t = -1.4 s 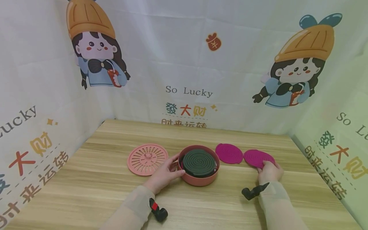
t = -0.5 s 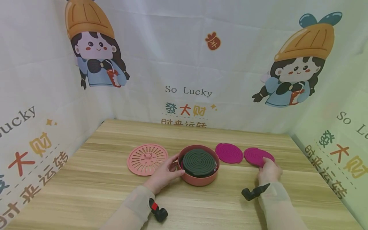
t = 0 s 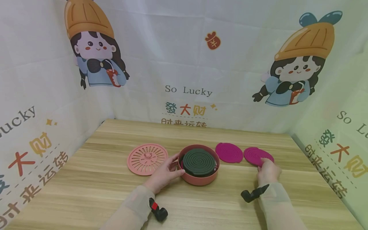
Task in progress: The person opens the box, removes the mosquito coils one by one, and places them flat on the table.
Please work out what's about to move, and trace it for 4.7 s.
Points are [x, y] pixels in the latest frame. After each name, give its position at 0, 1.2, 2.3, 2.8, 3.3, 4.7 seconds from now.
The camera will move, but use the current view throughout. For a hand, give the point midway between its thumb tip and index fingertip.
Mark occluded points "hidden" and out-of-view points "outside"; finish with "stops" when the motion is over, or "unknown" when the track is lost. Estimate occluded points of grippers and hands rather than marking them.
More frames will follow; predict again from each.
right hand: [257, 157] [253, 151] [205, 144] [200, 145] stops

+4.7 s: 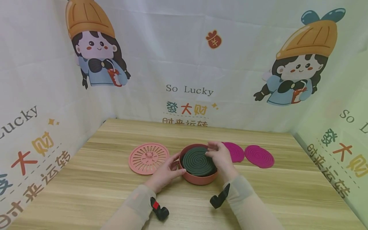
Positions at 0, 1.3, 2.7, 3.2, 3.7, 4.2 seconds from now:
dark green mosquito coil: [198, 160] [198, 160] [199, 158] [205, 153] [220, 150] [237, 151]
right hand: [201, 145] [199, 147] [202, 147] [207, 145] [221, 143] [237, 145]

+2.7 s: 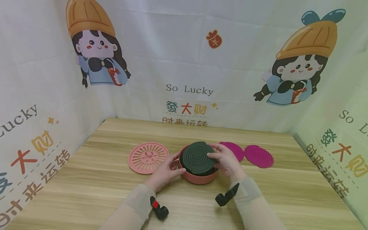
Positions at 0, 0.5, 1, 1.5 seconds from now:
dark green mosquito coil: [199, 157] [205, 153] [220, 150] [236, 151]
right hand: [201, 147] [207, 145] [221, 143] [237, 145]

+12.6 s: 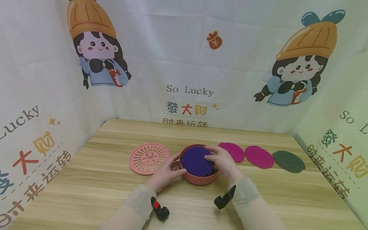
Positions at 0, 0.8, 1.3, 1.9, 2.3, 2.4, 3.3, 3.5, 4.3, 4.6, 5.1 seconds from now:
purple mosquito coil: [198, 162] [198, 161] [198, 161] [199, 157] [206, 155] [209, 155] [237, 160] [241, 162] [242, 173] [239, 176] [238, 177]
right hand: [199, 149] [200, 149] [201, 149] [204, 147] [211, 146] [213, 146] [238, 152] [242, 154] [242, 162] [238, 164] [238, 165]

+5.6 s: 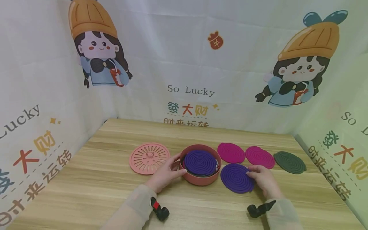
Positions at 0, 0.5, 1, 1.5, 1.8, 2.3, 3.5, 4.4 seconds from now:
right hand: [239, 167] [240, 166] [241, 166] [236, 154] [221, 145] [203, 144] [199, 149] [201, 147]

